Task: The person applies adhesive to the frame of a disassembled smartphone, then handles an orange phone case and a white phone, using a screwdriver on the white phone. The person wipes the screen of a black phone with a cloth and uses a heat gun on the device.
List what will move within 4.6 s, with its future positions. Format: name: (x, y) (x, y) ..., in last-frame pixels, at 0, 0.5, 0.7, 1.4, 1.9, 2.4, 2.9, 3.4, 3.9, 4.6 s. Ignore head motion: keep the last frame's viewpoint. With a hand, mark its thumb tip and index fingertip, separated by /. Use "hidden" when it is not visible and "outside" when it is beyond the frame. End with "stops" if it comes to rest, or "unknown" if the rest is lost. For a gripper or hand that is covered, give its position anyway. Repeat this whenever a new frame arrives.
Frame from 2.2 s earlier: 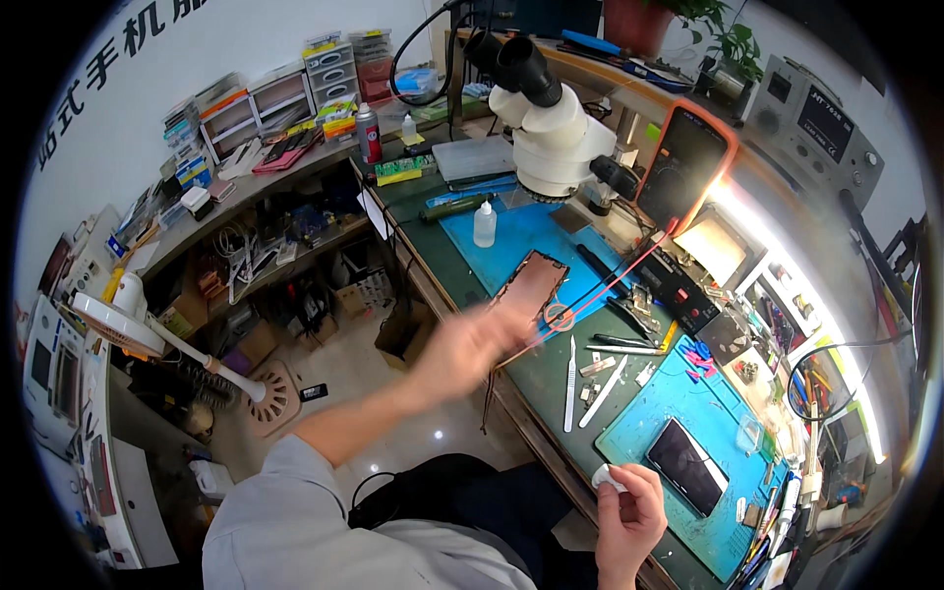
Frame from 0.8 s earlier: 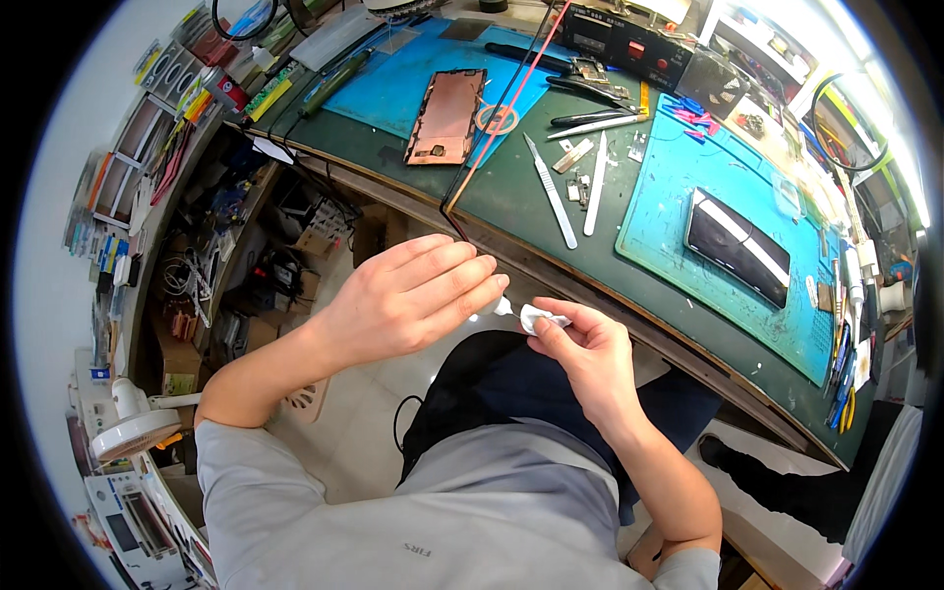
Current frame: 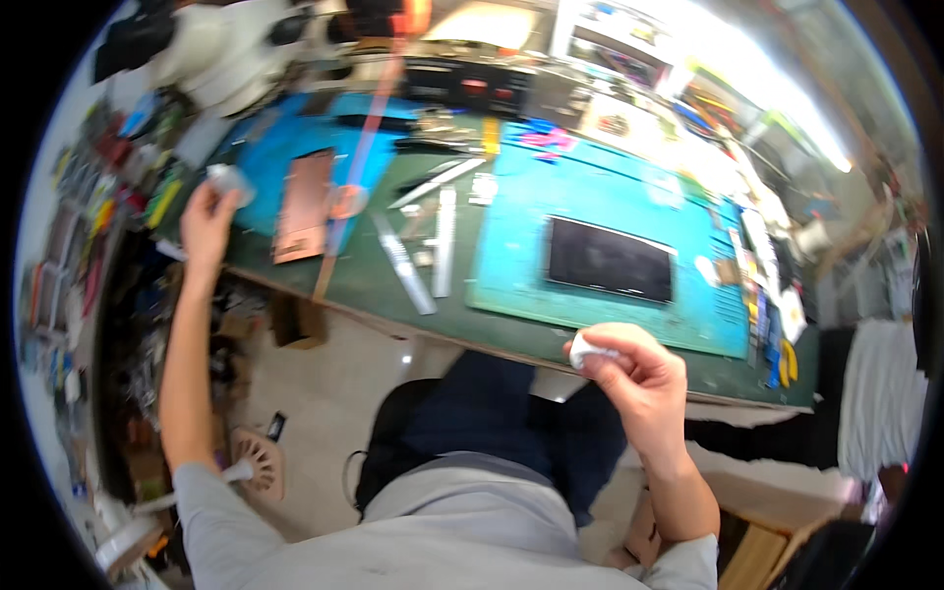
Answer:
small white cleaning cloth: (588, 351) (690, 258) (667, 253) (687, 305) (676, 293) (664, 282) (627, 275) (563, 242) (608, 261) (666, 251)
left hand: (231, 193)/(225, 179) (237, 220)/(206, 190) (345, 266)/(319, 215) (416, 287)/(422, 241) (410, 288)/(406, 240) (414, 298)/(396, 271) (406, 308)/(393, 292) (412, 298)/(402, 275) (418, 286)/(416, 253) (402, 270)/(419, 224)
right hand: (591, 363)/(586, 337) (698, 272)/(698, 256) (683, 266)/(678, 247) (700, 325)/(696, 299) (600, 316)/(587, 264) (680, 300)/(666, 269) (650, 294)/(629, 262) (595, 278)/(572, 232) (636, 289)/(621, 247) (692, 273)/(680, 249)

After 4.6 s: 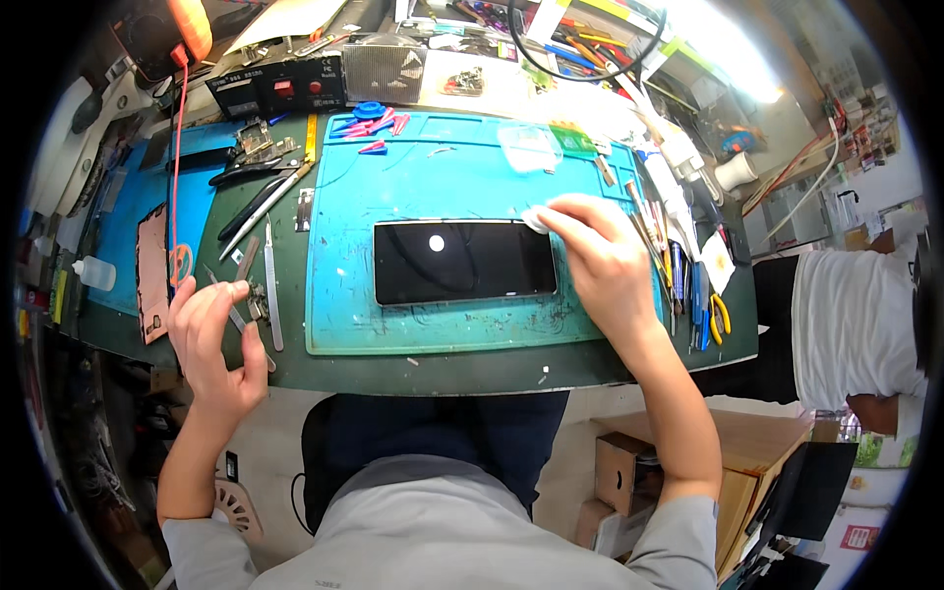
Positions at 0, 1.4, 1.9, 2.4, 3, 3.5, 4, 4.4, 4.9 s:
small white cleaning cloth: (535, 220) (638, 312) (541, 196) (465, 446) (521, 268) (433, 375) (531, 261) (600, 279) (592, 287)
smartphone with black screen and orange back: (465, 261) (487, 257) (469, 301) (427, 202) (430, 226) (426, 199) (461, 259) (446, 287) (437, 292)
left hand: (239, 327)/(226, 285) (512, 265)/(493, 230) (480, 241)/(501, 226) (395, 161)/(423, 153) (395, 178)/(425, 185) (362, 160)/(387, 157) (374, 249)/(399, 220) (408, 332)/(437, 334) (396, 321)/(430, 340)
right hand: (575, 240)/(552, 216) (638, 329)/(644, 313) (567, 258)/(577, 215) (502, 444)/(487, 446) (551, 308)/(549, 286) (473, 381)/(456, 369) (540, 275)/(530, 244) (610, 288)/(605, 260) (598, 298)/(598, 275)

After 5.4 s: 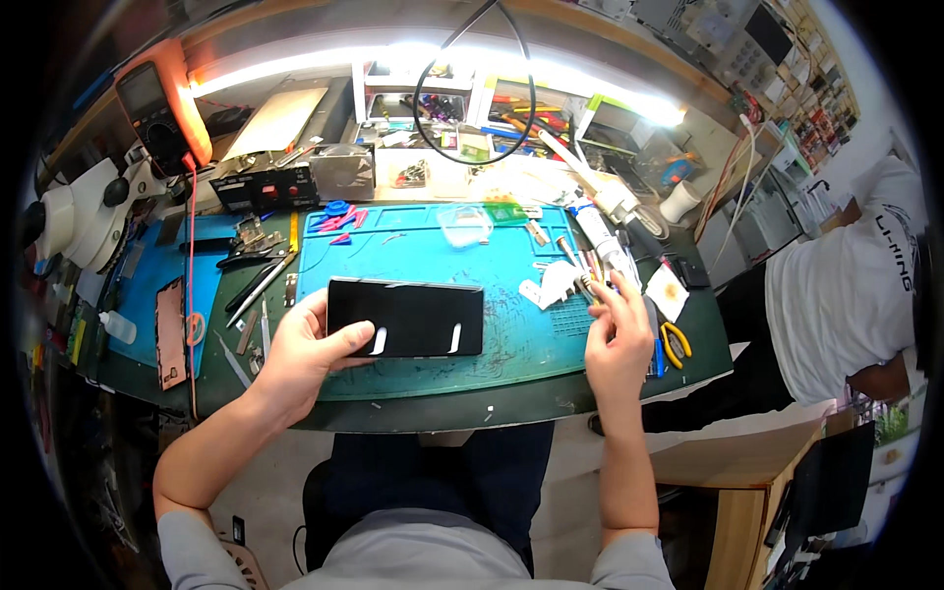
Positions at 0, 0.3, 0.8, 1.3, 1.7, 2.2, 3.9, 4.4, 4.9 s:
smartphone with black screen and orange back: (406, 319) (416, 329) (418, 333) (418, 333) (418, 333) (418, 333) (430, 345) (434, 339) (434, 338)
beige glue gun with black cartridge and pink tip: (612, 196) (612, 196) (612, 196) (612, 196) (612, 196) (612, 196) (682, 311) (519, 236) (509, 234)
left hand: (370, 328)/(368, 296) (356, 322)/(348, 294) (285, 288)/(290, 305) (242, 371)/(270, 305) (301, 391)/(301, 386) (305, 440)/(324, 364) (412, 410)/(414, 342) (430, 397)/(421, 344) (432, 401)/(418, 349)
right hand: (603, 318)/(596, 289) (611, 339)/(605, 307) (593, 336)/(593, 316) (606, 352)/(607, 332) (633, 380)/(640, 356) (666, 242)/(675, 214) (678, 323)/(690, 281) (553, 302)/(561, 226) (561, 276)/(574, 222)

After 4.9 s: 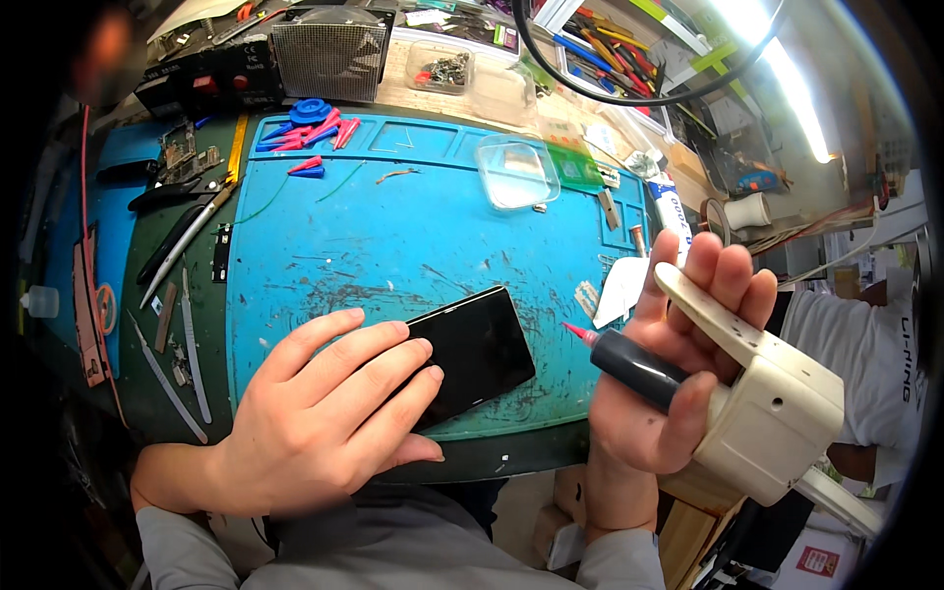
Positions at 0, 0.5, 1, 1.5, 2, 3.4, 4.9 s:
beige glue gun with black cartridge and pink tip: (760, 416) (722, 404) (672, 379) (677, 372) (685, 364) (700, 353) (707, 350)
left hand: (435, 452)/(422, 377) (431, 461)/(431, 382) (418, 438)/(427, 383) (421, 446)/(429, 384) stops
right hand: (710, 389)/(736, 280) (646, 415)/(663, 310) (649, 379)/(639, 316) (641, 375)/(632, 316) (632, 368)/(630, 309) (629, 331)/(625, 310) (631, 331)/(631, 308)

